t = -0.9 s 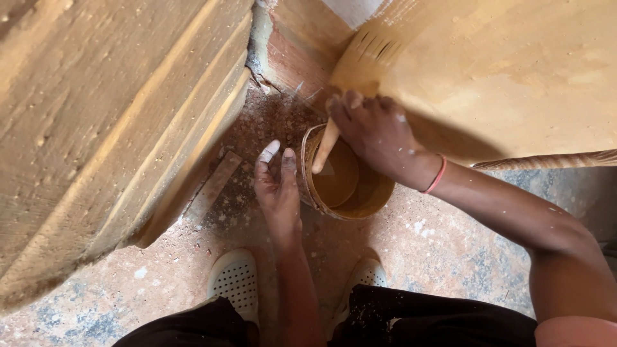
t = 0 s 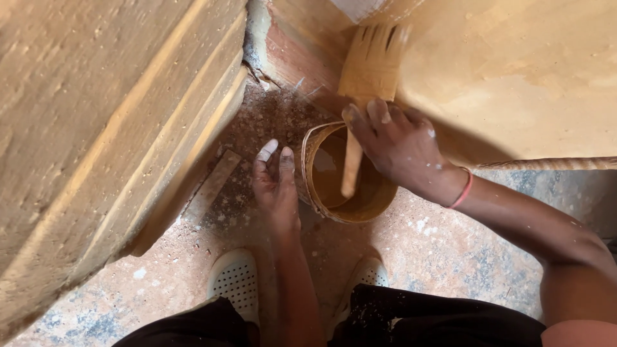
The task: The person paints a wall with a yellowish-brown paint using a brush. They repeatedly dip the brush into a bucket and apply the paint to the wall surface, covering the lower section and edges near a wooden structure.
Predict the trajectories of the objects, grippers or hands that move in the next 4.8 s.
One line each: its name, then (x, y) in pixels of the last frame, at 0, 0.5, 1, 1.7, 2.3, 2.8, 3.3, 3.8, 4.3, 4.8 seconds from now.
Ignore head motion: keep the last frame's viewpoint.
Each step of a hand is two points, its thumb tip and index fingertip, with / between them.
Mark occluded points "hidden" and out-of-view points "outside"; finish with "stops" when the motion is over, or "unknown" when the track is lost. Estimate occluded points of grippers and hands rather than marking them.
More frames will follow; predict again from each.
wooden-handled paintbrush: (364, 101) (376, 186) (343, 174) (372, 214) (401, 243) (437, 192) (465, 202) (431, 189) (424, 188) (432, 192)
left hand: (287, 150)/(278, 142) (310, 150)/(294, 139) (304, 150)/(299, 145) (306, 151)/(305, 149) (290, 157)/(287, 140) (294, 152)/(297, 150) (283, 151)/(286, 144) (290, 155)/(294, 148) (292, 150)/(301, 142) (279, 151)/(291, 136)
right hand: (366, 118)/(361, 106) (367, 200)/(363, 196) (348, 192)/(335, 168) (375, 221)/(359, 211) (429, 257)/(421, 262) (453, 193)/(446, 190) (485, 204)/(477, 197) (465, 171)/(441, 196) (439, 183)/(424, 181) (437, 192)/(433, 191)

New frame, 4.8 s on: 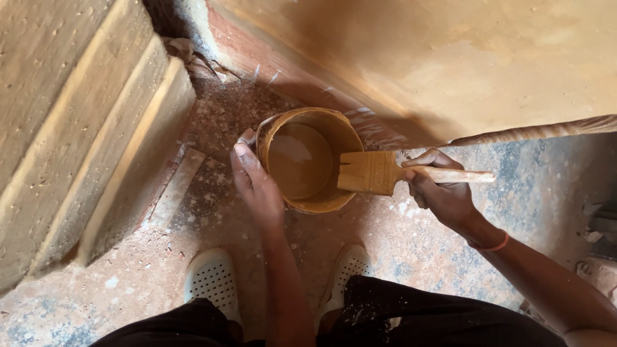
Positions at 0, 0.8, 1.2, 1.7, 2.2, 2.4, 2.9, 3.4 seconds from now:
wooden-handled paintbrush: (406, 173) (430, 164) (431, 156) (436, 164) (423, 162) (443, 157) (431, 154) (440, 161)
left hand: (240, 150)/(253, 133) (226, 156)/(234, 135) (240, 150)/(241, 133) (255, 144)/(259, 134) (249, 149)/(251, 134) (242, 152)/(244, 137) (241, 152)/(243, 137) (249, 147)/(255, 135)
right hand: (411, 173)/(407, 173) (430, 165)/(428, 163) (442, 152)/(431, 151) (447, 158)/(438, 156) (436, 156)/(426, 158) (453, 144)/(448, 150) (441, 149)/(435, 148) (445, 164)/(444, 160)

